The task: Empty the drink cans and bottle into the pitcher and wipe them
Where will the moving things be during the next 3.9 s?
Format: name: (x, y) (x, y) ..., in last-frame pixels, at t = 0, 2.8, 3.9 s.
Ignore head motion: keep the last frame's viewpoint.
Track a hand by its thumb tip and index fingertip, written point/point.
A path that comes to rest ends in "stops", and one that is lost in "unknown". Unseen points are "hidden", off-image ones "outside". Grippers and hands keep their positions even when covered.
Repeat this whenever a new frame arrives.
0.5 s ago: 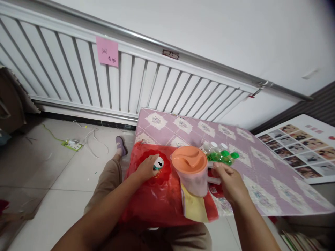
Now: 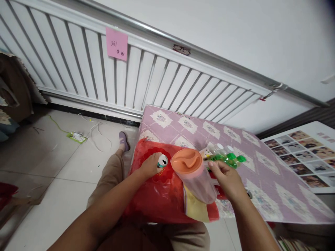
clear pitcher with orange lid: (194, 174) (187, 165) (189, 166)
right hand: (208, 162)/(210, 171) (189, 152)/(193, 157) (190, 152)/(195, 157)

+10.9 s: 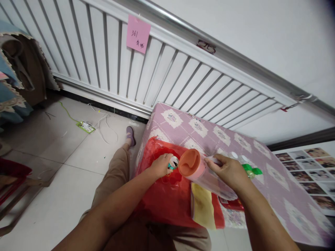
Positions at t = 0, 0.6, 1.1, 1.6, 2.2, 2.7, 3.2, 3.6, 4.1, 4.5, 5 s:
clear pitcher with orange lid: (204, 174) (204, 173) (200, 156) (198, 145) stops
yellow cleaning cloth: (203, 206) (203, 206) (203, 206) (203, 206) (208, 209) (207, 207) (215, 209) (209, 196) (186, 169) (194, 167) (189, 168)
right hand: (205, 159)/(211, 166) (212, 160)/(215, 167) unknown

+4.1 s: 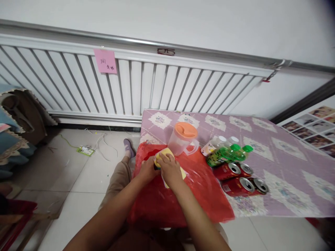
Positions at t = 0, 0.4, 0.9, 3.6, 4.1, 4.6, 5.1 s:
yellow cleaning cloth: (170, 165) (176, 160) (172, 162) (169, 183) (171, 183) stops
right hand: (162, 165)/(155, 160) (167, 163)/(163, 161) (164, 163)/(159, 160) (168, 174)/(168, 165) (170, 173)/(170, 166) stops

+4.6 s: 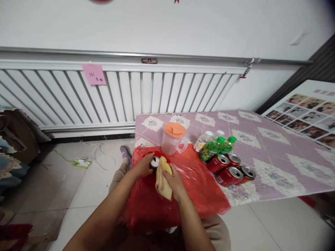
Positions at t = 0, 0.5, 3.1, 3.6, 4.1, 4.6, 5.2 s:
green drink can: (154, 164) (155, 165) (158, 158) (159, 159) (164, 161) (165, 169) (160, 162)
yellow cleaning cloth: (163, 178) (164, 178) hidden (169, 182) (174, 185) (181, 189) (168, 182)
left hand: (153, 169)/(156, 155) (155, 171)/(156, 155) (158, 163)/(156, 146) (159, 163)/(158, 150) (162, 167)/(162, 149) (162, 175)/(166, 157) (164, 169)/(160, 156)

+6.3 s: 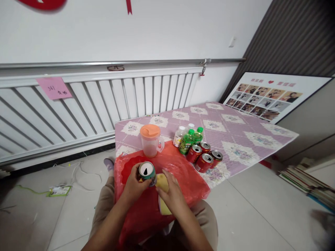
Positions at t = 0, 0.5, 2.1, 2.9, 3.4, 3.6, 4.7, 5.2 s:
green drink can: (147, 174) (166, 181) (225, 174) (222, 173) (221, 173) stops
yellow cleaning cloth: (163, 192) (165, 207) (169, 190) (168, 189) (168, 189) (168, 189) (169, 190) (166, 188)
left hand: (150, 178)/(144, 164) (166, 189)/(162, 172) (172, 204)/(176, 197) (173, 203)/(176, 197) (172, 204)/(176, 197) (173, 203)/(176, 197) (169, 204)/(173, 196) (139, 217)/(143, 200)
right hand: (159, 187)/(162, 170) (164, 190)/(168, 172) (216, 174)/(222, 170) (212, 175)/(225, 169) unknown

